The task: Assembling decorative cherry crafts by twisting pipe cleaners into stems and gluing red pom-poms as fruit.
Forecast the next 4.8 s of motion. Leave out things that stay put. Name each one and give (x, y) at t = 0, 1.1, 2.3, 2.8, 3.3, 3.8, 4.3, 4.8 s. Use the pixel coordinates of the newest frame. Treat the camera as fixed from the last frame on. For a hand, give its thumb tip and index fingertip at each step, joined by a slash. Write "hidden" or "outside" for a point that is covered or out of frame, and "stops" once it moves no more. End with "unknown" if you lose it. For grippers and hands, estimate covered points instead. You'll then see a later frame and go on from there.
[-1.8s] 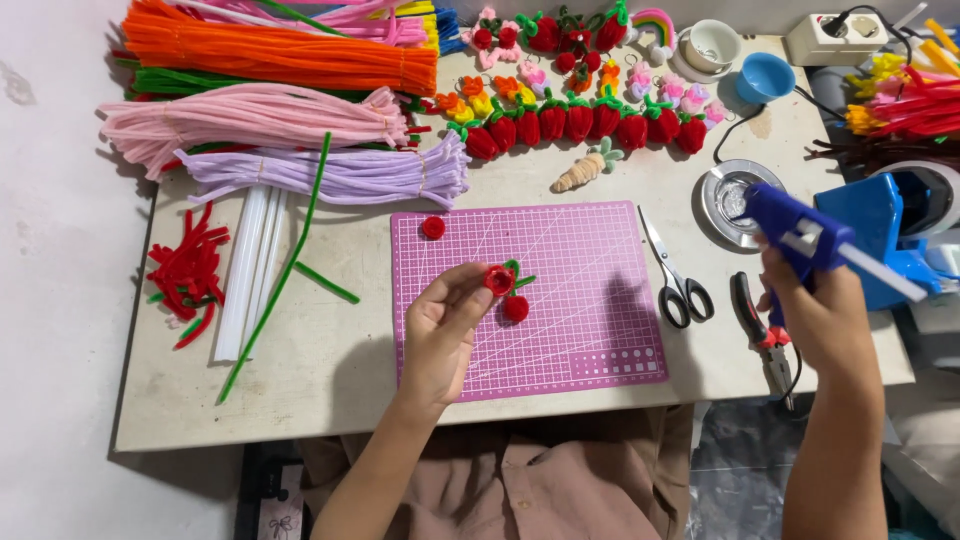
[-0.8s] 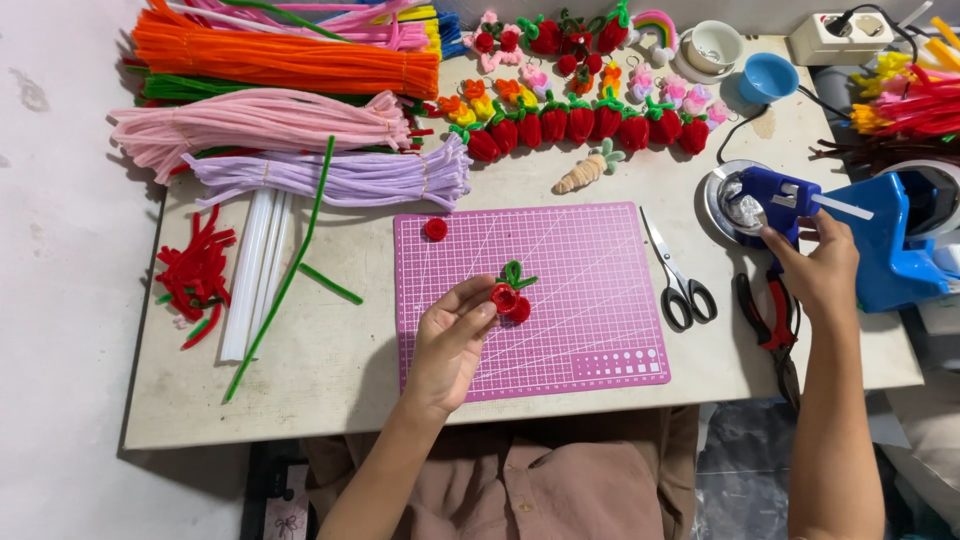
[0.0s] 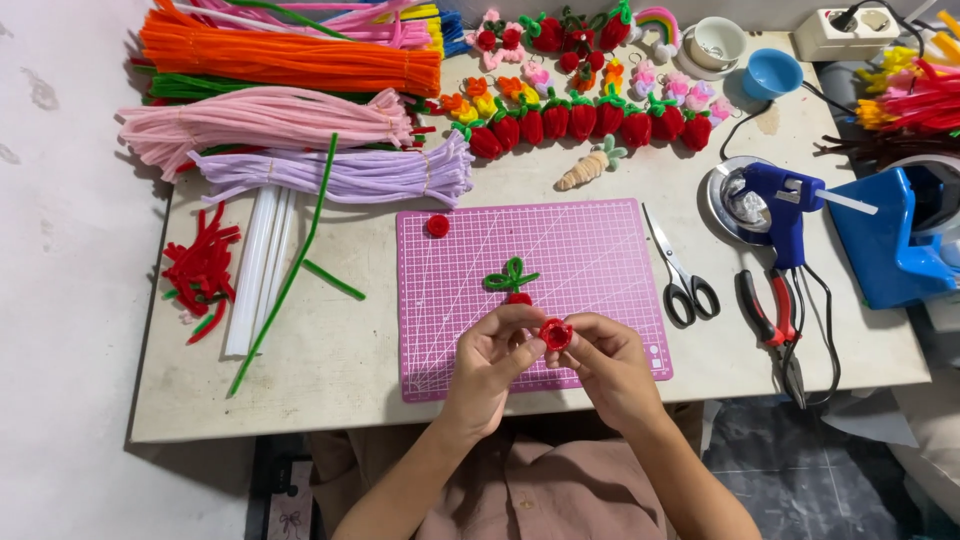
red coiled pipe cleaner cup: (555, 333) (611, 289) (604, 272) (593, 275) (571, 280) (562, 276) (553, 275) (552, 271)
green leafy stem with red cherry: (513, 283) (513, 283) (516, 303) (531, 279) stops
left hand: (548, 345)/(542, 311) (489, 290)/(486, 267) (522, 309)/(512, 292) (542, 284)/(539, 261) (544, 287)/(543, 265) (542, 276)/(539, 268) stops
right hand: (563, 332)/(555, 327) (625, 297)/(614, 293) (618, 280)/(608, 277) (604, 281)/(605, 278) (582, 287)/(577, 291) (574, 284)/(567, 291) (564, 283)/(558, 290) (554, 286)/(553, 289)

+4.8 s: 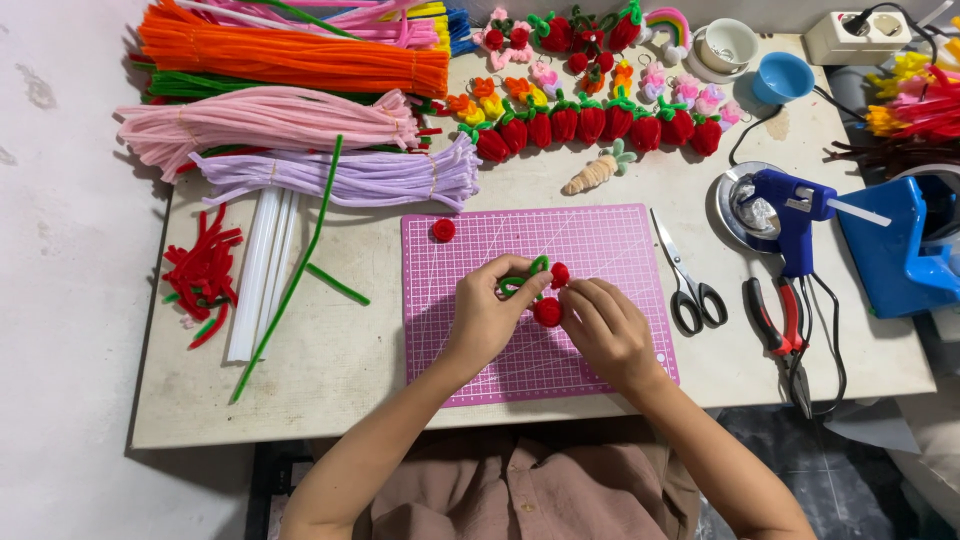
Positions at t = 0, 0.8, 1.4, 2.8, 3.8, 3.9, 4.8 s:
red coiled pipe cleaner cup: (559, 274) (551, 267) (457, 215) (532, 300) stops
green leafy stem with red cherry: (534, 282) (524, 273) (424, 228) (516, 294) stops
red coiled pipe cleaner cap: (442, 229) (442, 229) (446, 235) (538, 299) hidden hidden hidden
left hand: (547, 275)/(543, 268) (535, 269)/(527, 251) (438, 234)/(426, 219) (511, 301)/(509, 301) stops
right hand: (562, 290)/(560, 293) (602, 252)/(601, 246) (447, 245)/(439, 235) (538, 314)/(537, 283) (541, 310)/(528, 310) (543, 310)/(530, 311) (526, 321)/(527, 293)

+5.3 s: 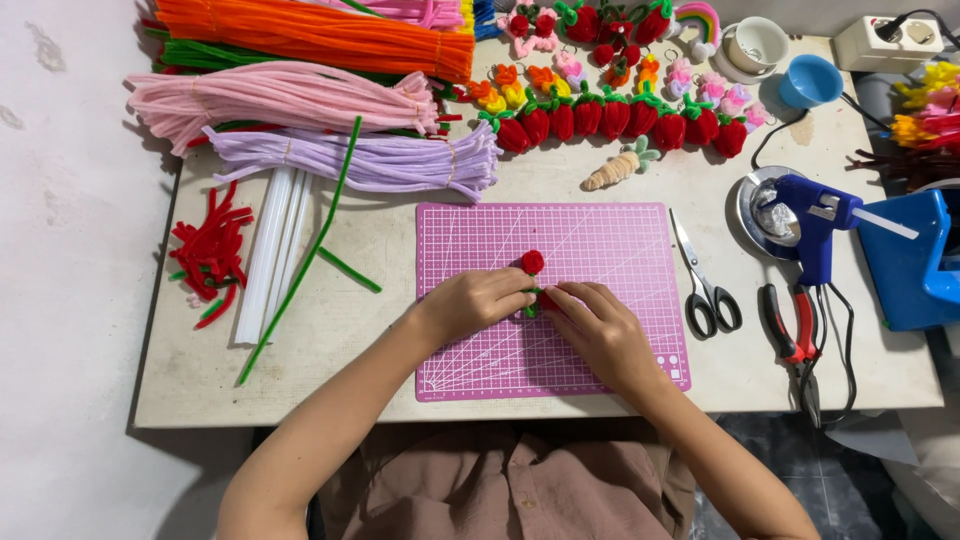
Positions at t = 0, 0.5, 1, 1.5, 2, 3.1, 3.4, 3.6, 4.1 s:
red coiled pipe cleaner cup: (545, 300) (546, 293) (545, 294) (544, 294) (550, 296) (533, 281) (539, 290) stops
green leafy stem with red cherry: (531, 293) (531, 292) (531, 292) (531, 291) (532, 291) (509, 280) (513, 287) stops
red coiled pipe cleaner cap: (550, 300) (551, 290) (550, 291) (547, 292) (556, 296) (538, 281) (544, 292) stops
left hand: (527, 297)/(528, 299) (527, 298)/(528, 299) (526, 297)/(527, 298) (526, 296)/(528, 297) (525, 300)/(528, 299) (513, 275)/(518, 260) (519, 282)/(523, 265) stops
right hand: (549, 308)/(544, 292) (549, 306)/(548, 299) (537, 326)/(545, 299) (540, 334)/(545, 300) (575, 311)/(568, 280) (625, 316)/(617, 323) (631, 314)/(627, 341) (609, 330)/(599, 331) (618, 328)/(609, 335)

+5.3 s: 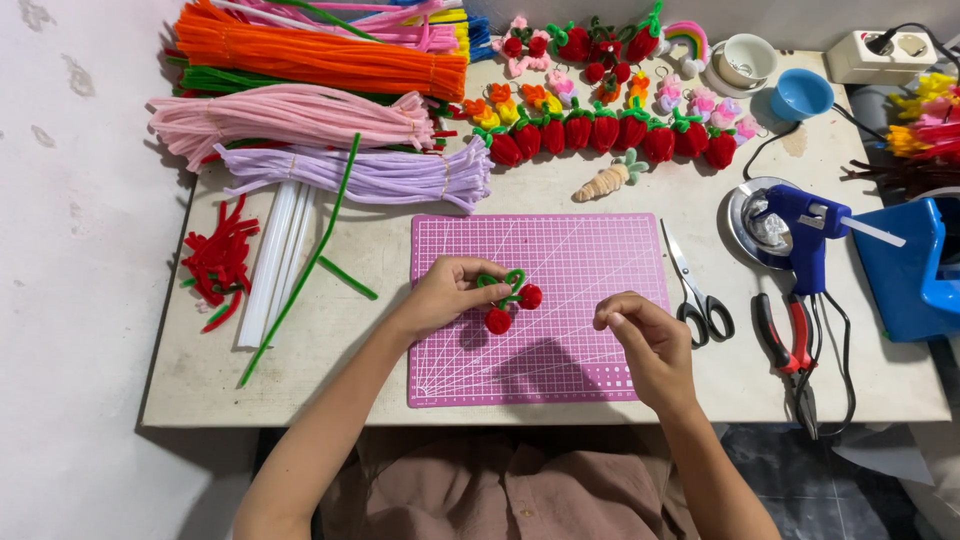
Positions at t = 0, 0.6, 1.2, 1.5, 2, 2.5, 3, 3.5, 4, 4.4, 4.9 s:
red coiled pipe cleaner cup: (528, 295) (530, 298) (537, 291) (533, 286) (533, 286) (531, 282) (523, 270) (525, 274) (529, 283) (532, 293) (515, 261)
green leafy stem with red cherry: (504, 293) (507, 293) (511, 288) (509, 284) (509, 284) (509, 283) (499, 271) (501, 273) (502, 281) (505, 288) (489, 264)
red coiled pipe cleaner cap: (533, 297) (534, 299) (541, 293) (537, 288) (537, 288) (536, 284) (527, 272) (530, 275) (533, 285) (537, 295) (519, 263)
left hand: (509, 290)/(514, 273) (511, 294)/(515, 270) (517, 292)/(517, 271) (516, 289)/(513, 267) (515, 290)/(513, 268) (513, 288)/(512, 268) (498, 271)/(496, 251) (501, 273)/(499, 251) (505, 279)/(505, 256) (509, 289)/(510, 264) (487, 261)/(487, 242)
right hand: (611, 314)/(599, 324) (541, 313)/(532, 269) (520, 304)/(523, 273) (539, 286)/(527, 264) (542, 290)/(534, 268) (553, 286)/(538, 274) (549, 316)/(551, 316) (569, 315)/(576, 312) (586, 294)/(570, 285) (549, 303)/(559, 253) (566, 421)/(562, 418)

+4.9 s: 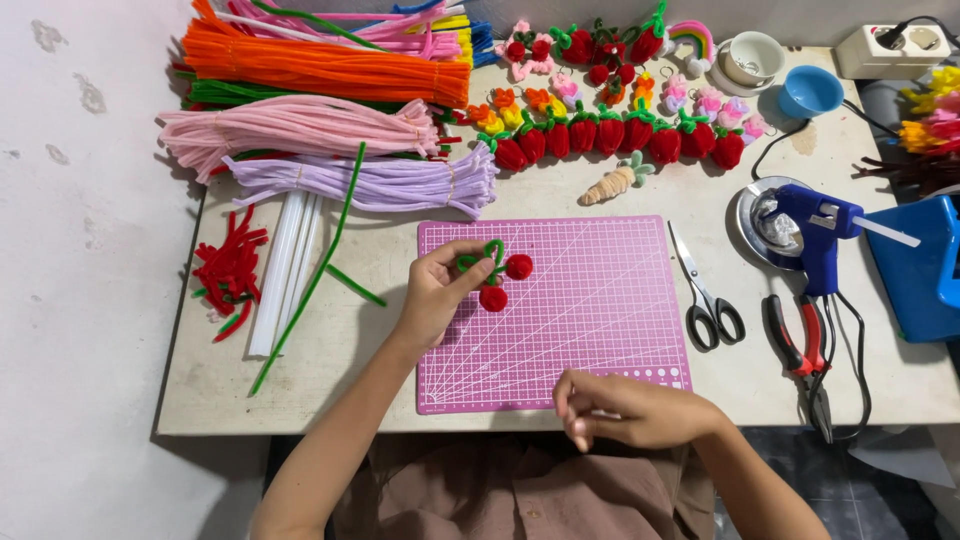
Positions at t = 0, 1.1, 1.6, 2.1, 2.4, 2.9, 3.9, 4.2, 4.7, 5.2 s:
red coiled pipe cleaner cup: (518, 266) (522, 296) (533, 292) (530, 290) (533, 288) (530, 285) (516, 277) (528, 284) (544, 300) (546, 303)
green leafy stem with red cherry: (492, 268) (501, 285) (504, 283) (503, 281) (503, 282) (505, 283) (487, 270) (499, 284) (518, 309) (520, 316)
red coiled pipe cleaner cap: (522, 267) (525, 299) (537, 293) (534, 292) (537, 289) (535, 286) (522, 278) (534, 283) (550, 300) (552, 303)
left hand: (489, 266)/(489, 246) (513, 291)/(507, 280) (518, 283)/(512, 276) (516, 281)/(508, 274) (516, 285)/(508, 275) (517, 289)/(507, 278) (500, 273)/(494, 271) (515, 287)/(506, 282) (529, 308)/(525, 309) (531, 316)/(528, 320)
right hand: (571, 425)/(567, 423) (524, 302)/(528, 247) (520, 306)/(556, 221) (517, 303)/(561, 226) (528, 299)/(571, 234) (531, 296)/(576, 229) (543, 324)/(574, 261) (556, 328)/(586, 267) (600, 300)/(624, 271) (546, 332)/(605, 262)

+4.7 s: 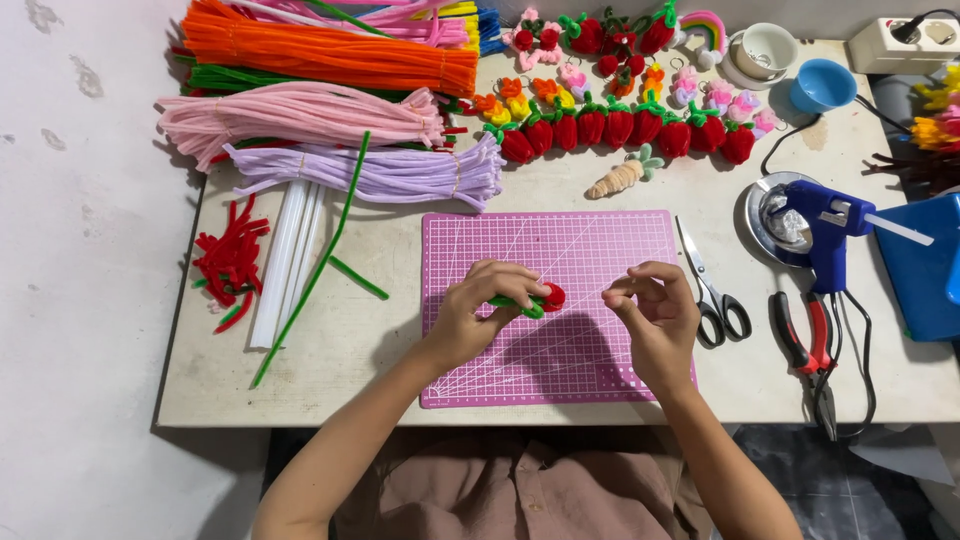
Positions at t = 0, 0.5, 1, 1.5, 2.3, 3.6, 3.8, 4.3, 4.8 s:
red coiled pipe cleaner cup: (550, 297) (552, 300) (548, 304) (546, 304) (549, 304) (527, 293) stops
green leafy stem with red cherry: (525, 306) (527, 313) (528, 317) (528, 317) (525, 314) (501, 295) stops
red coiled pipe cleaner cap: (557, 297) (558, 300) (554, 304) (550, 304) (554, 304) (531, 294) stops
left hand: (535, 304)/(531, 306) (538, 313)/(534, 317) (536, 317)/(535, 321) (536, 317)/(535, 320) (531, 315)/(530, 315) (538, 352)/(542, 317) (541, 388)/(552, 363) (558, 410)/(553, 409) (545, 417)/(546, 411)
right hand: (607, 297)/(632, 269) (553, 329)/(614, 259) (551, 319)/(595, 252) (548, 315)/(584, 251) (542, 324)/(585, 253) (590, 365)/(564, 337) (590, 377)/(544, 363) (591, 414)/(551, 399) (594, 419)/(541, 414)

